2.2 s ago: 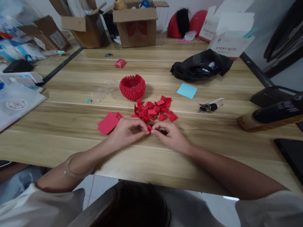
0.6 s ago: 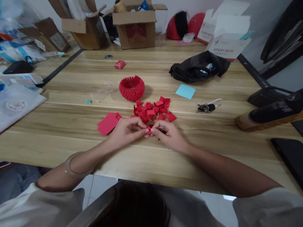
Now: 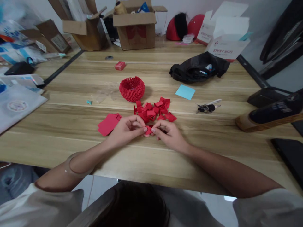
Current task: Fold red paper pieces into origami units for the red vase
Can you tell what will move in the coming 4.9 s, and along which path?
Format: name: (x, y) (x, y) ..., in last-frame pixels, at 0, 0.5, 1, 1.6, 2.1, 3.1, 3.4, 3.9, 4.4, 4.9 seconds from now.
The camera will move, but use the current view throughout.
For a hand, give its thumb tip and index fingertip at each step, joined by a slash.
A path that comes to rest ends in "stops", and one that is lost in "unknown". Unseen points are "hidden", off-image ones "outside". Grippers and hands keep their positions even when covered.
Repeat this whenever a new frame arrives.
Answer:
right hand: (152, 130)/(152, 133) (150, 131)/(151, 132) (148, 135)/(151, 132) (151, 132)/(151, 132) (151, 129)/(151, 132) (152, 130)/(152, 133) (151, 131)/(151, 133) (151, 133)/(150, 132) (153, 134)/(150, 136) (151, 136)/(150, 135)

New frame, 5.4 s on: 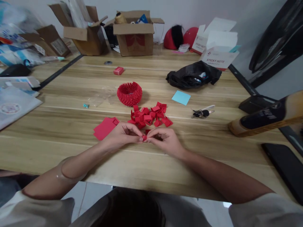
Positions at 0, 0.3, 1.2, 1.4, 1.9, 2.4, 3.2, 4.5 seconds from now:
left hand: (145, 142)/(142, 138) (145, 141)/(140, 137) (144, 134)/(142, 134) (146, 137)/(143, 138) (145, 136)/(145, 135) (144, 137)/(143, 136) (147, 139)/(143, 139) (147, 143)/(144, 141)

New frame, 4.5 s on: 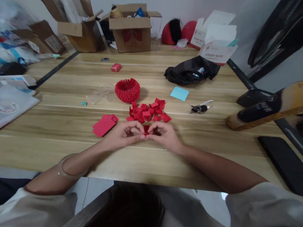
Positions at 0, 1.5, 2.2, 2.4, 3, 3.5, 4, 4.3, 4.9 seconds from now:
narrow folded red paper piece: hidden hidden (123, 135) (132, 134) (137, 133) stops
left hand: (145, 139)/(143, 137) (142, 133)/(146, 133) (122, 136)/(127, 141) (132, 136)/(137, 138) (140, 135)/(140, 135) stops

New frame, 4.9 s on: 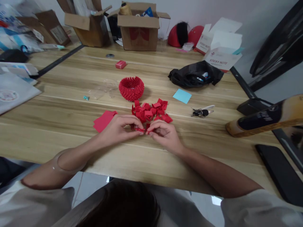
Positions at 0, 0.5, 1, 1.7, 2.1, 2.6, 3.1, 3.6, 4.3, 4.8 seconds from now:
small folded red paper unit: (148, 132) (149, 131) (150, 127) (148, 126) (148, 126) (147, 127) stops
left hand: (143, 133)/(143, 133) (143, 129)/(142, 126) (142, 127)/(144, 125) (142, 129)/(144, 128) (142, 129)/(144, 128) (142, 130)/(144, 129) (142, 131)/(144, 132) (141, 130)/(145, 129) stops
right hand: (149, 134)/(148, 133) (147, 136)/(148, 133) (150, 130)/(150, 127) (150, 128)/(150, 127) (150, 128)/(150, 127) (149, 129)/(151, 128) (151, 129)/(152, 128) (150, 131)/(150, 129) stops

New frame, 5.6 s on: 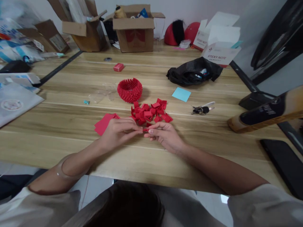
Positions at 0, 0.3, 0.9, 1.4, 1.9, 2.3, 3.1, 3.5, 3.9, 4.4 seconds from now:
small folded red paper unit: (146, 130) (146, 130) (146, 132) (146, 134) (146, 131) (147, 131) (144, 130) (146, 131) (148, 130) (155, 123)
narrow folded red paper piece: (144, 130) (143, 130) (143, 132) (142, 135) (144, 131) (144, 130) (142, 130) (145, 131) (147, 130) (154, 123)
left hand: (142, 133)/(143, 134) (142, 132)/(142, 133) (142, 134)/(139, 134) (143, 138)/(143, 136) (142, 134)/(141, 133) (143, 134)/(141, 134) (143, 134)/(142, 132) (146, 131)/(143, 130) (147, 131)/(145, 131) (135, 127)/(137, 129)
right hand: (149, 131)/(151, 129) (149, 132)/(150, 129) (148, 133)/(150, 131) (148, 135)/(150, 133) (148, 133)/(150, 131) (149, 132)/(152, 130) (146, 132)/(148, 132) (147, 134)/(148, 133) (147, 133)/(149, 134) (153, 126)/(151, 122)

